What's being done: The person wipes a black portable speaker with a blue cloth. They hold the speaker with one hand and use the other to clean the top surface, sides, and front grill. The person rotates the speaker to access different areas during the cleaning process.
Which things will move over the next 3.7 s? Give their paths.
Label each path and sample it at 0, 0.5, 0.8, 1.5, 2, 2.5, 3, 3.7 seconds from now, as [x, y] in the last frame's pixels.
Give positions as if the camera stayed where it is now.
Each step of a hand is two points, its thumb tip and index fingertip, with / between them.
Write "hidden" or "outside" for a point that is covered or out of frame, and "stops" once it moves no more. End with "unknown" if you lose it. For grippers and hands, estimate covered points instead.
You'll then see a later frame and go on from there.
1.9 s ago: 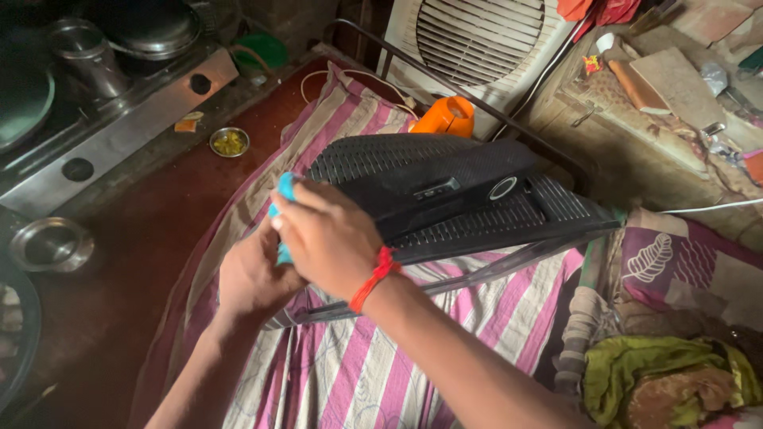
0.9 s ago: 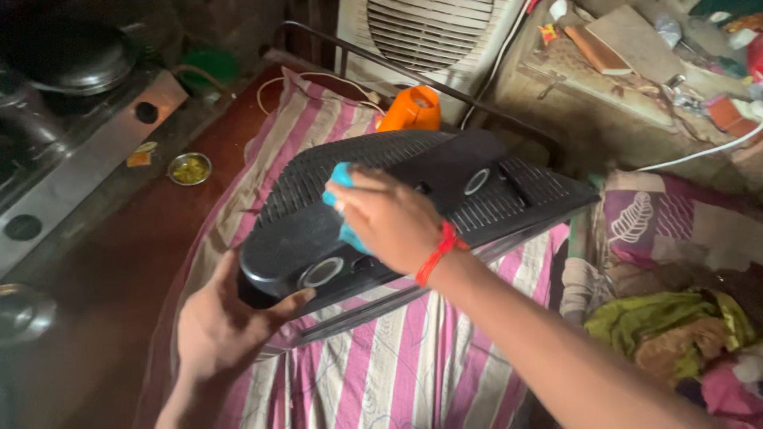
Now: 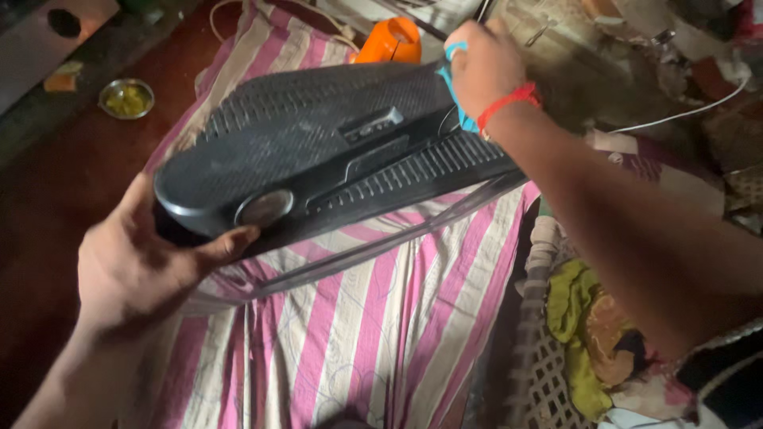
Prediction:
black portable speaker: [346, 141] [339, 140] [332, 143] [338, 130] [351, 128] [345, 125] [353, 129] [353, 134]
blue cloth: [454, 86] [430, 98] [379, 113] [131, 136] [217, 189] [219, 166] [233, 204] [214, 194]
left hand: [251, 236]/[206, 173] [246, 225]/[208, 170] [246, 227]/[210, 167] [211, 231]/[175, 195] [252, 214]/[192, 168] [263, 213]/[196, 173] [249, 215]/[208, 169] [258, 204]/[211, 153]
right hand: [459, 54]/[454, 44] [437, 53]/[434, 54] [391, 73]/[384, 65] [106, 174]/[120, 157] [196, 173]/[196, 159] [199, 134]/[207, 132] [209, 180]/[206, 152] [172, 140]/[194, 135]

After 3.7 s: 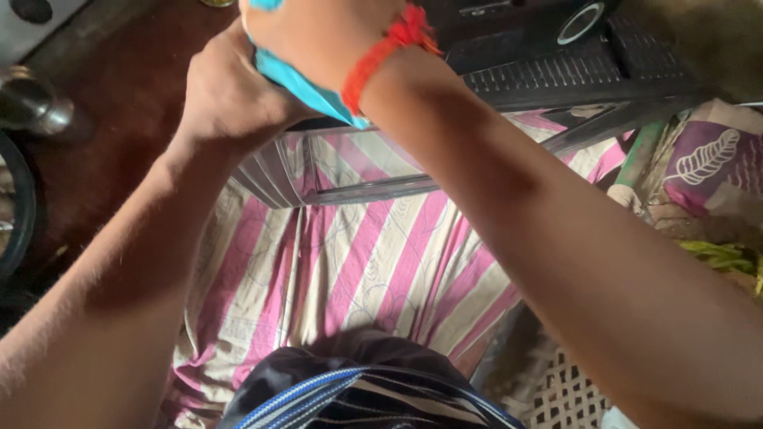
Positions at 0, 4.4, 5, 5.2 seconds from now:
black portable speaker: [459, 26] [419, 55] [425, 44] [421, 42]
blue cloth: [292, 77] [430, 72] [424, 44] [423, 41]
left hand: [338, 94]/[295, 28] [339, 123]/[290, 50] [335, 119]/[284, 45] [334, 120]/[282, 46]
right hand: [259, 1]/[280, 2] [428, 28]/[432, 26] outside outside

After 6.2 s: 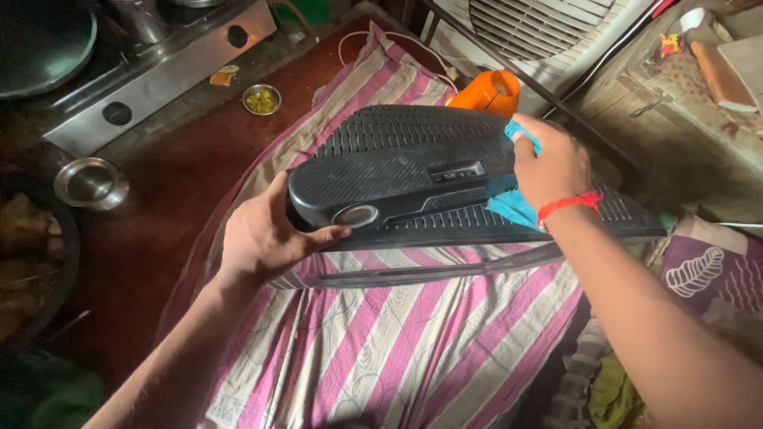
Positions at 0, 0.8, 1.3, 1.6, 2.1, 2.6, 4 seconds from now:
black portable speaker: [429, 181] [436, 178] [427, 179] [428, 169] [434, 173] [429, 177] [456, 175]
blue cloth: [515, 185] [313, 175] [518, 176] [406, 154] [357, 145] [510, 174] [360, 169]
left hand: [346, 236]/[309, 188] [337, 237]/[300, 190] [343, 234]/[305, 178] [341, 234]/[307, 175] [347, 240]/[306, 181] [348, 238]/[311, 171] [340, 213]/[316, 140]
right hand: [515, 135]/[513, 115] [315, 171]/[308, 156] [522, 130]/[520, 116] [389, 155]/[391, 134] [361, 143]/[360, 128] [511, 116]/[511, 109] [330, 191]/[349, 145]

